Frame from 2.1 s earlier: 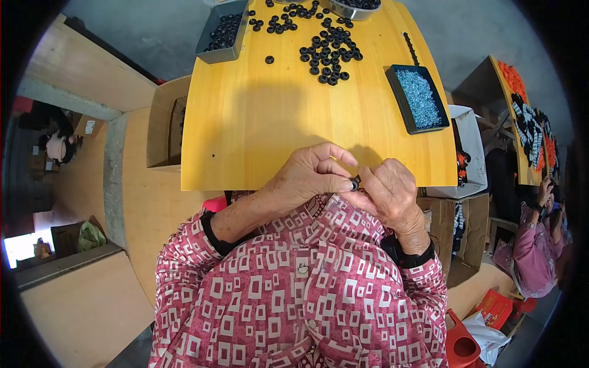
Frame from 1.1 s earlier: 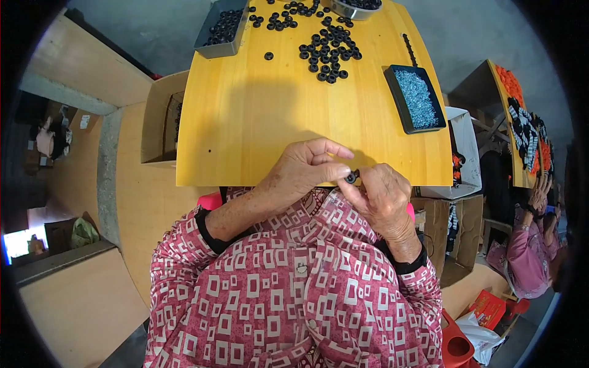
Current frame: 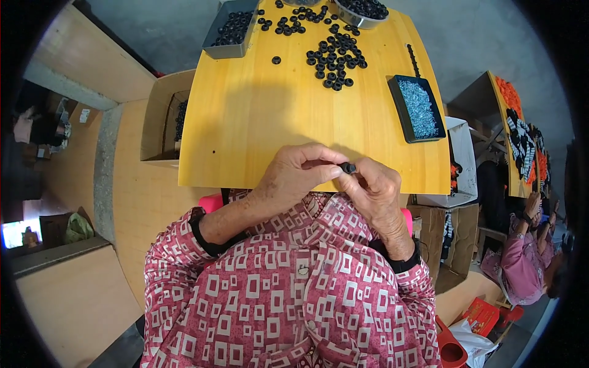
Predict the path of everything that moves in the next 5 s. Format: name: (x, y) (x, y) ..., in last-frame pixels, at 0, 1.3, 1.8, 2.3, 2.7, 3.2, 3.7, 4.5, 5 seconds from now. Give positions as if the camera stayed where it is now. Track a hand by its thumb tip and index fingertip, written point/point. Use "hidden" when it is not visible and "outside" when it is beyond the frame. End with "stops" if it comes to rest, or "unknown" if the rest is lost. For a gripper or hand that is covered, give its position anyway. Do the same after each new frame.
small black plastic hub insert: (352, 168) hidden hidden hidden (350, 173) (352, 178) stops
left hand: (337, 171)/(344, 165) (338, 173)/(344, 158) (340, 166)/(346, 157) (354, 153)/(360, 159) (339, 179)/(343, 173) (338, 181)/(343, 173) (342, 181)/(347, 176) (343, 180)/(348, 178) (341, 180)/(347, 172)
right hand: (339, 174)/(357, 177) (337, 182)/(360, 181) (336, 182)/(356, 182) (334, 182)/(350, 178) (338, 180)/(350, 166) (352, 187)/(356, 178) (353, 191)/(360, 175) (355, 188)/(365, 189) (354, 188)/(363, 184)

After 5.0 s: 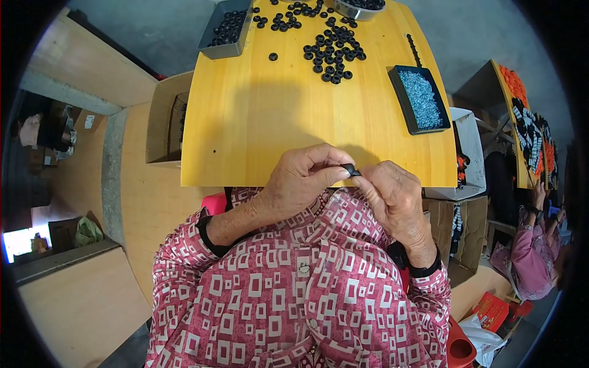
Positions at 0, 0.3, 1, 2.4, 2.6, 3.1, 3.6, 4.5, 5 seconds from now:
black plastic ring wheel: (348, 168) (349, 168) (349, 166) (344, 156) (343, 156) (342, 157) (341, 155) (345, 162) (349, 165)
left hand: (342, 175)/(349, 167) (346, 173)/(353, 167) (344, 168)/(354, 164) (341, 162)/(346, 154) (342, 165)/(345, 153) (341, 165)/(343, 153) (340, 164)/(341, 154) (338, 163)/(345, 158) (340, 163)/(347, 163)
right hand: (356, 183)/(365, 178) (359, 177)/(362, 167) (359, 179)/(362, 171) (355, 173)/(356, 165) (353, 174)/(355, 165) (350, 170)/(355, 165) (355, 171)/(355, 163) (355, 172)/(360, 165) (353, 173)/(360, 167)

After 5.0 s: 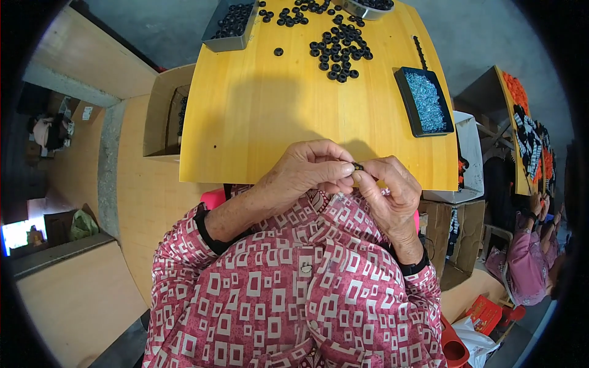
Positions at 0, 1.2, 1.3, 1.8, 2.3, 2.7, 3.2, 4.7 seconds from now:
black plastic ring wheel: (353, 166) (348, 173) (348, 173) (350, 171) (349, 172) (349, 168) (348, 164) (336, 117)
small black plastic hub insert: (359, 167) (357, 174) (355, 175) (359, 176) (358, 176) (361, 174) (355, 174) (365, 125)
left hand: (345, 163)/(351, 164) (343, 163)/(350, 163) (344, 165)/(350, 164) (344, 179)/(352, 164) (345, 177)/(353, 164) (345, 169)/(353, 161) (344, 169)/(353, 159) (330, 111)/(337, 118)
right hand: (358, 174)/(364, 168) (358, 180)/(361, 171) (356, 183)/(360, 173) (359, 183)/(363, 172) (359, 183)/(364, 174) (362, 180)/(365, 170) (357, 181)/(360, 172) (359, 146)/(361, 131)

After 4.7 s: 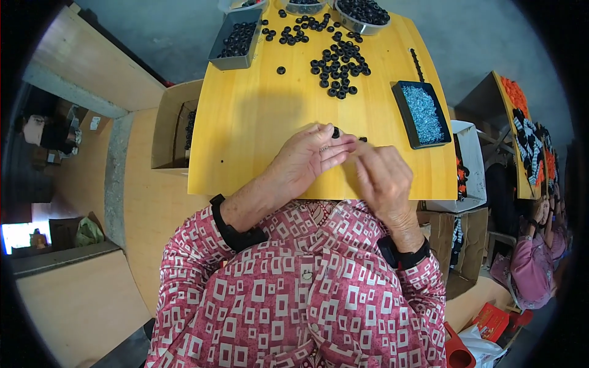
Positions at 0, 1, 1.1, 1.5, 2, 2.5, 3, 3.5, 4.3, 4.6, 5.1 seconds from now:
black plastic ring wheel: (335, 132) (345, 154) (346, 155) (346, 159) (350, 161) (350, 163) (346, 170) (332, 156) (333, 153) (333, 153) (339, 159)
small black plastic hub insert: (363, 139) (358, 99) (358, 99) (358, 99) (358, 99) (358, 99) (358, 99) (361, 97) (343, 160) (344, 158) (347, 165)
left hand: (330, 126)/(336, 133) (339, 152)/(349, 141) (339, 153)/(350, 144) (338, 155)/(342, 152) (340, 156)/(342, 155) (341, 160)/(349, 153) (339, 168)/(346, 163) (326, 154)/(331, 150) (328, 153)/(332, 147) (327, 153)/(332, 147) (334, 164)/(338, 152)
right hand: (357, 160)/(359, 145) (365, 166)/(367, 161) (366, 165)/(368, 161) (357, 171)/(359, 166) (357, 172)/(360, 167) (357, 171)/(361, 165) (352, 177)/(355, 167) (365, 101)/(368, 96) (348, 166)/(349, 160) (350, 166)/(351, 157) (351, 172)/(354, 162)

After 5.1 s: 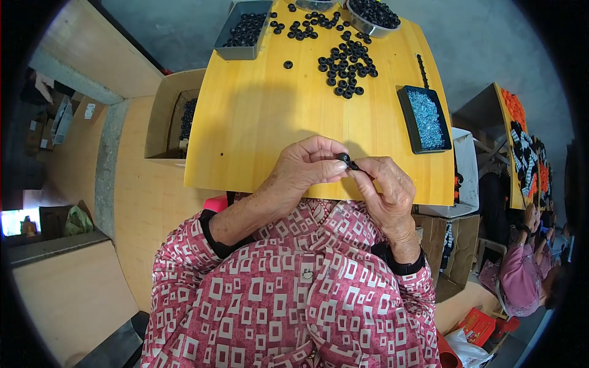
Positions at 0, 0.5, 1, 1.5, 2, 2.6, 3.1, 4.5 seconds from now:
black plastic ring wheel: (343, 159) (344, 161) (344, 163) (346, 166) (350, 171) (349, 176) stops
small black plastic hub insert: (353, 166) (353, 169) (352, 170) (359, 172) (360, 173) (356, 177) (358, 177) (352, 177)
left hand: (339, 163)/(343, 153) (342, 169)/(344, 156) (342, 171)/(343, 157) (343, 173)/(348, 159) (346, 176)/(353, 165) (346, 179)/(351, 171) stops
right hand: (355, 173)/(359, 164) (354, 176)/(357, 167) (354, 177)/(356, 167) (360, 178)/(362, 172) (365, 180)/(366, 169) (362, 185)/(359, 172) stops

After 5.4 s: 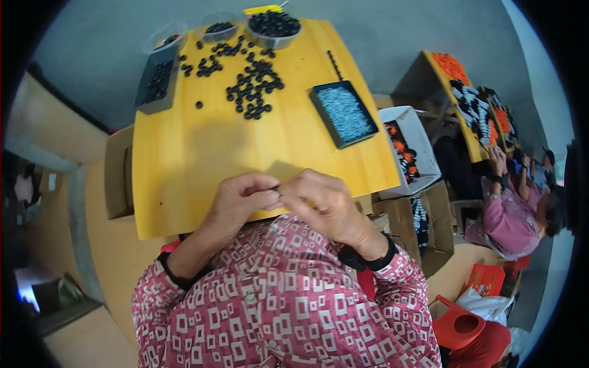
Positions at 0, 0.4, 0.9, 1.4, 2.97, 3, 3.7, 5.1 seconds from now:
left hand: (273, 196)/(277, 187) (269, 191)/(273, 182) (269, 195)/(274, 184) (268, 193)/(272, 185) (267, 186)/(273, 182) (268, 187)/(274, 182) (273, 196)/(278, 191) (267, 188)/(272, 184)
right hand: (287, 202)/(285, 197) (284, 194)/(283, 188) (283, 197)/(283, 189) (283, 197)/(288, 195) (280, 197)/(278, 178) (280, 197)/(277, 178) (285, 199)/(278, 189) (273, 195)/(281, 183)

